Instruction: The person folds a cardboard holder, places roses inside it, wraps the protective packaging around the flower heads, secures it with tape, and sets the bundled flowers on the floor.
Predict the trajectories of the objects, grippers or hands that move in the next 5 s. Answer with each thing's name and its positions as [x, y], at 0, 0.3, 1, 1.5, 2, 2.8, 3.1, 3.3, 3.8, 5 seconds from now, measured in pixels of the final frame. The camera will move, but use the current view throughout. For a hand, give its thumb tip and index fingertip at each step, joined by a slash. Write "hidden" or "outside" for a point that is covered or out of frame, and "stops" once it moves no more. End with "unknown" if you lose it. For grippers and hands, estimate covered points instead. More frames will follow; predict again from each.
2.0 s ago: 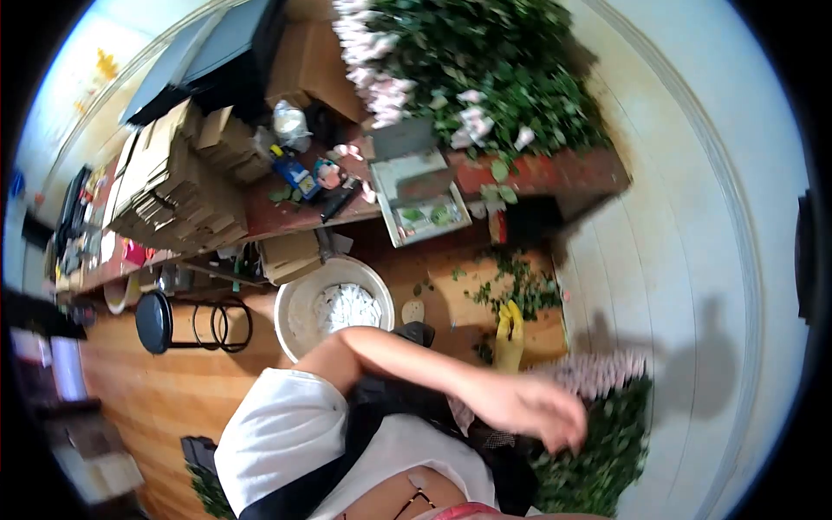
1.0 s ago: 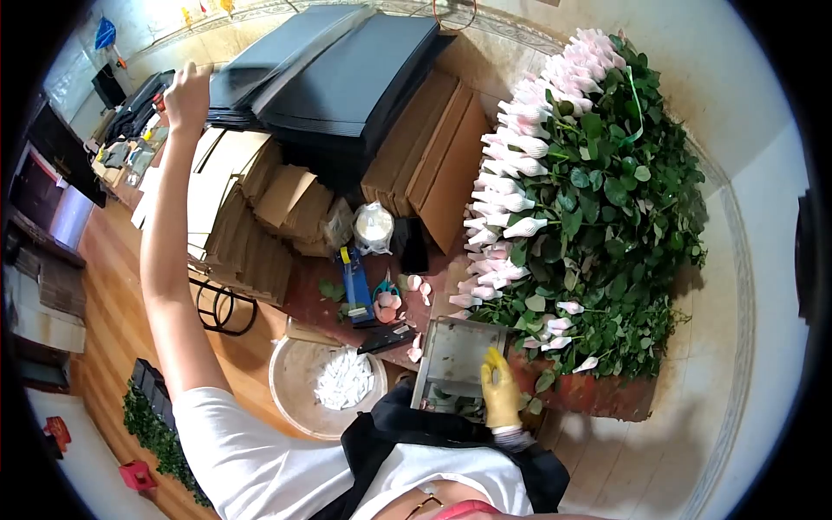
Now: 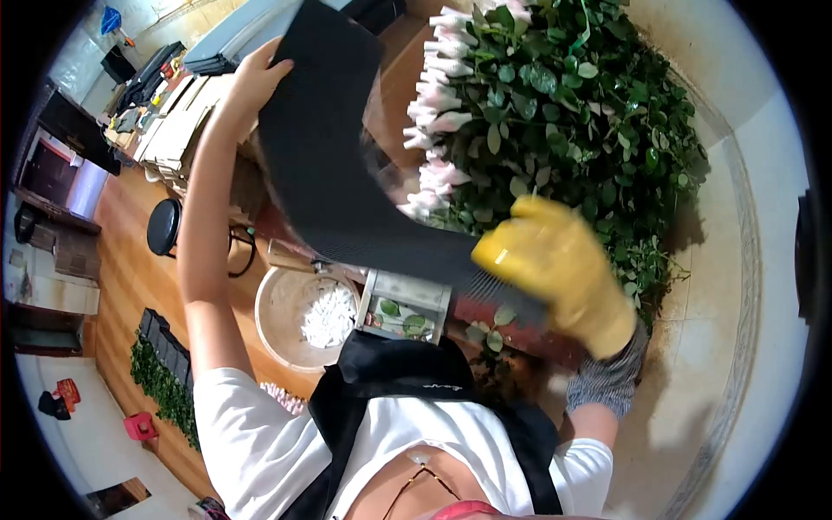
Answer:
black corrugated wrapper with clear film: [341, 195] [369, 226] [389, 260] [405, 277] [421, 268] [404, 269] [405, 272] [404, 271] [406, 271] [427, 260]
small brown cardboard piece: [252, 118] [252, 118] [252, 118] [252, 118] [252, 118] [252, 118] [264, 111] [265, 112] [340, 248] [399, 263]
left hand: [293, 60]/[297, 43] [404, 164]/[441, 132] [405, 275]/[413, 257] [408, 294]/[416, 261] [410, 290]/[421, 255] [263, 132]/[258, 119] [263, 124]/[249, 106] [263, 128]/[250, 108] [335, 244]/[342, 242] [399, 279]/[400, 276]
right hand: [518, 265]/[493, 255] [521, 187]/[505, 160] [379, 269]/[379, 255] [378, 225]/[375, 203] [422, 273]/[423, 256] [424, 297]/[419, 255] [423, 295]/[420, 254] [422, 294]/[419, 253] [425, 283]/[420, 256] [403, 316]/[407, 295]

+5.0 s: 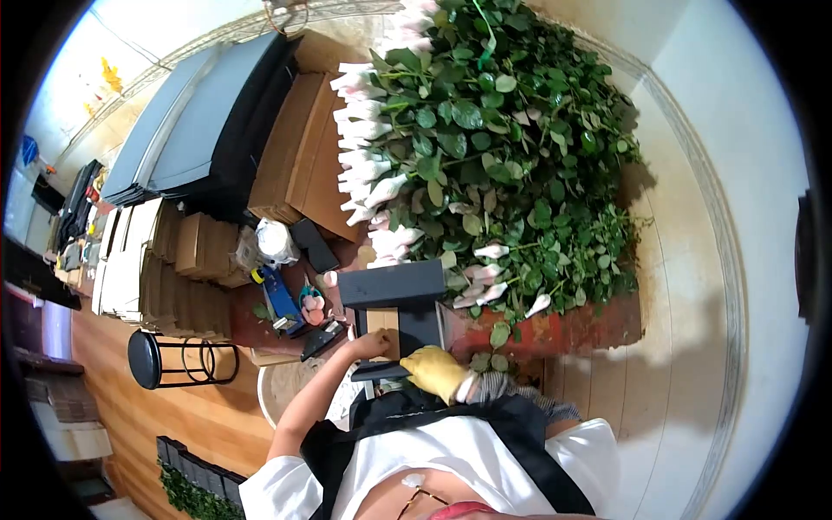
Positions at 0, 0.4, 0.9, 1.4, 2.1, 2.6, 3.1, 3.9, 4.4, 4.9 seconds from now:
long-stemmed pink rose: hidden hidden [495, 191] [476, 245] [474, 341] [471, 344] [470, 343] [441, 357] stops
long-stemmed pink rose: hidden hidden hidden hidden hidden hidden hidden [489, 335] [482, 333] [473, 350]
right hand: [410, 382]/[405, 362] [512, 70]/[509, 47] [553, 187]/[553, 175] [492, 254]/[481, 230] [486, 353]/[488, 327] [526, 282]/[531, 283] [527, 184]/[517, 166] [480, 338]/[476, 334] [493, 194]/[490, 165] [449, 282]/[438, 282]

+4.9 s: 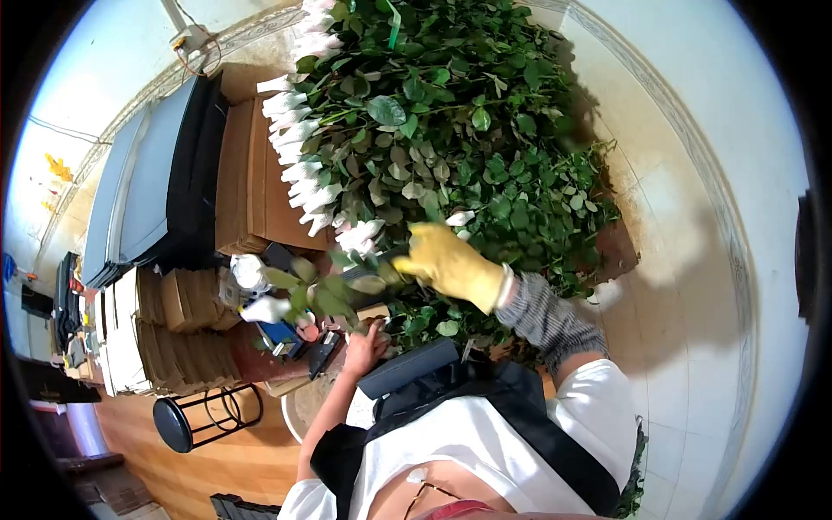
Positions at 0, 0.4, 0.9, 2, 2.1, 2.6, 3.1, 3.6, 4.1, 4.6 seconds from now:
long-stemmed pink rose: [444, 336] [444, 336] [444, 336] [444, 336] [444, 336] [444, 336] [444, 336] [444, 336] [419, 336] [422, 338]
long-stemmed pink rose: [397, 273] [460, 284] [455, 300] stops
long-stemmed pink rose: hidden hidden hidden [431, 164] [436, 170] [443, 315] [441, 296] [437, 290] [411, 293] [411, 293]
white foam net sleeve: hidden hidden hidden hidden hidden hidden [390, 350] [390, 350] [383, 351] [354, 355]
white foam net sleeve: hidden hidden hidden [307, 159] [298, 178] [350, 335] [362, 311] [364, 314] [352, 314] [352, 314]
left hand: [385, 343]/[378, 329] [386, 345]/[376, 327] [386, 342]/[373, 325] [384, 342]/[371, 323] [386, 341]/[370, 323] [386, 337]/[369, 320] [385, 340]/[371, 325] [390, 340]/[375, 322] [360, 348]/[365, 356] [324, 357]/[327, 361]
right hand: [418, 262]/[407, 265] [463, 295]/[461, 295] [456, 157]/[452, 146] [441, 175]/[430, 152] [451, 178]/[432, 163] [466, 312]/[461, 314] [451, 300]/[447, 286] [456, 287]/[456, 269] [376, 355]/[367, 349] [401, 346]/[404, 341]

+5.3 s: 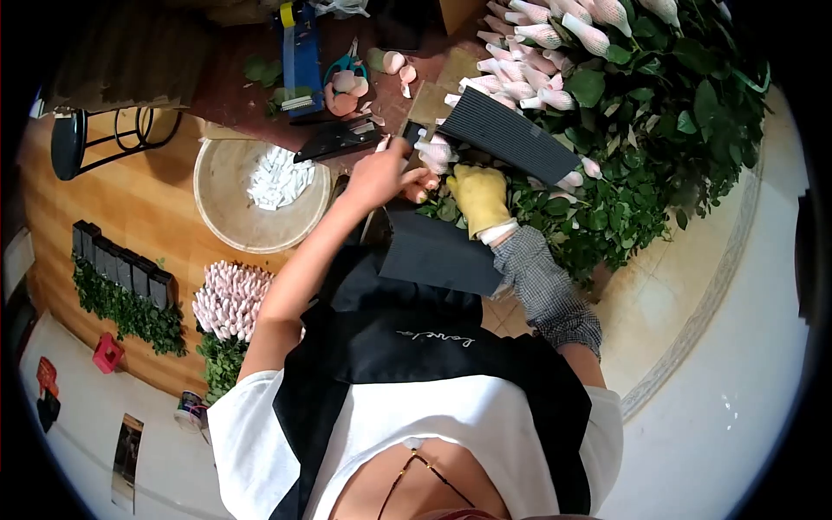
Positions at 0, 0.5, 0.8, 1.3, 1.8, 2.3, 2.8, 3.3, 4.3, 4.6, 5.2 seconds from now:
long-stemmed pink rose: [462, 195] [462, 195] [462, 195] [462, 195] [462, 195] [457, 198] [473, 206] [495, 218] stops
long-stemmed pink rose: [493, 169] [493, 169] [495, 171] [496, 173] [482, 169] [482, 169] [470, 171] [475, 170] [474, 166] [472, 166] [500, 178]
white foam net sleeve: [433, 153] [388, 178] hidden hidden hidden hidden hidden hidden hidden hidden hidden
left hand: [419, 169]/[400, 160] [375, 166]/[367, 168] [432, 141]/[418, 136] [443, 158]/[427, 153] [301, 197]/[294, 194] [398, 176]/[392, 180] [421, 201]/[427, 187] [420, 160]/[415, 132] [405, 151]/[398, 132] [426, 174]/[437, 186] [434, 181]/[428, 187]
right hand: [450, 179]/[460, 177] [462, 176]/[473, 175] [459, 167]/[471, 165] [462, 164]/[470, 156] [466, 185]/[467, 165] [432, 188]/[448, 175] [437, 188]/[441, 178] [447, 171]/[447, 155] [442, 179]/[445, 152] [447, 171]/[444, 143] [491, 22]/outside

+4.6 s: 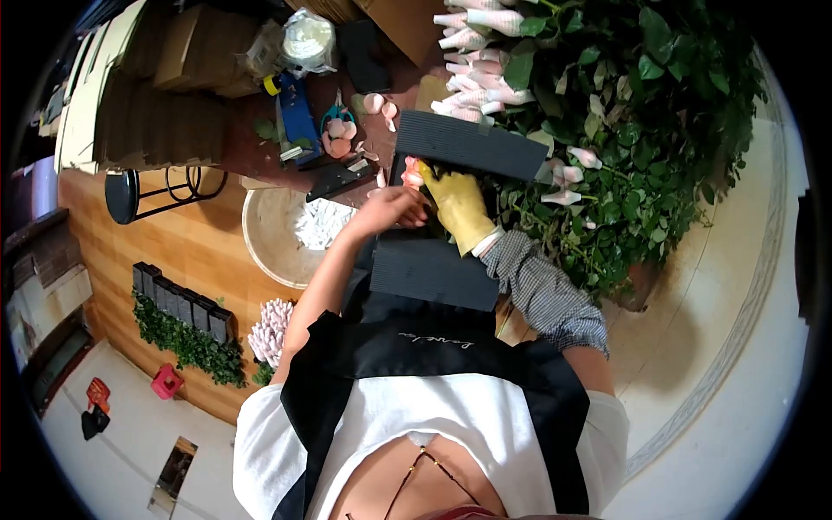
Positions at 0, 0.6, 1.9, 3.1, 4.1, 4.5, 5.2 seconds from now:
long-stemmed pink rose: [462, 182] [487, 188] hidden hidden hidden hidden hidden
black divider sheet: hidden hidden [487, 97] [454, 151] [452, 171] [455, 163] [459, 155]
small brown cardboard piece: hidden [181, 45] [181, 45] [181, 45] [328, 191] [419, 196] [435, 189]
left hand: [411, 196]/[425, 205] [426, 202]/[425, 209] [404, 200]/[385, 202] [435, 140]/[433, 123] [299, 196]/[302, 194] [408, 193]/[392, 196] [425, 215]/[424, 201]
right hand: [437, 191]/[427, 166] [353, 58]/outside [485, 210]/[493, 204] [430, 222]/[418, 177] [433, 221]/[420, 180] [449, 203]/[452, 198] [457, 253]/[438, 216]

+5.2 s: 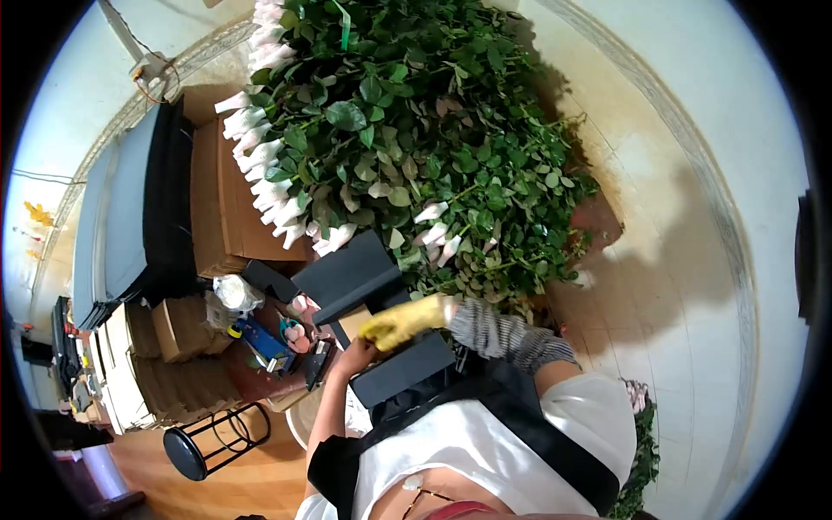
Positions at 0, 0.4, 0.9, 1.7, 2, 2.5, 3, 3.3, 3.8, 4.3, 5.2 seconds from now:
long-stemmed pink rose: hidden hidden [498, 160] [457, 308] [457, 311] [458, 306] [443, 325] stops
long-stemmed pink rose: hidden hidden hidden hidden [378, 62] [355, 171] [436, 299] [439, 307] stops
long-stemmed pink rose: hidden hidden hidden hidden hidden hidden hidden hidden hidden [344, 73] [443, 294]
left hand: [378, 344]/[374, 336] [374, 347]/[370, 343] [370, 347]/[367, 343] [380, 359]/[378, 344] [381, 357]/[376, 340] [386, 354]/[376, 343] [379, 357]/[376, 343] [372, 363]/[367, 348] [376, 363]/[364, 338] [378, 362]/[366, 339] [369, 349]/[364, 335]
right hand: [380, 350]/[364, 339] [424, 282]/[409, 266] [530, 149]/[525, 141] [407, 144]/[396, 124] [376, 84]/[366, 59] [402, 169]/[381, 158] [457, 299]/[450, 295] [455, 306]/[447, 303] [397, 149]/[386, 124] [343, 75]/[339, 62] [450, 305]/[441, 302]

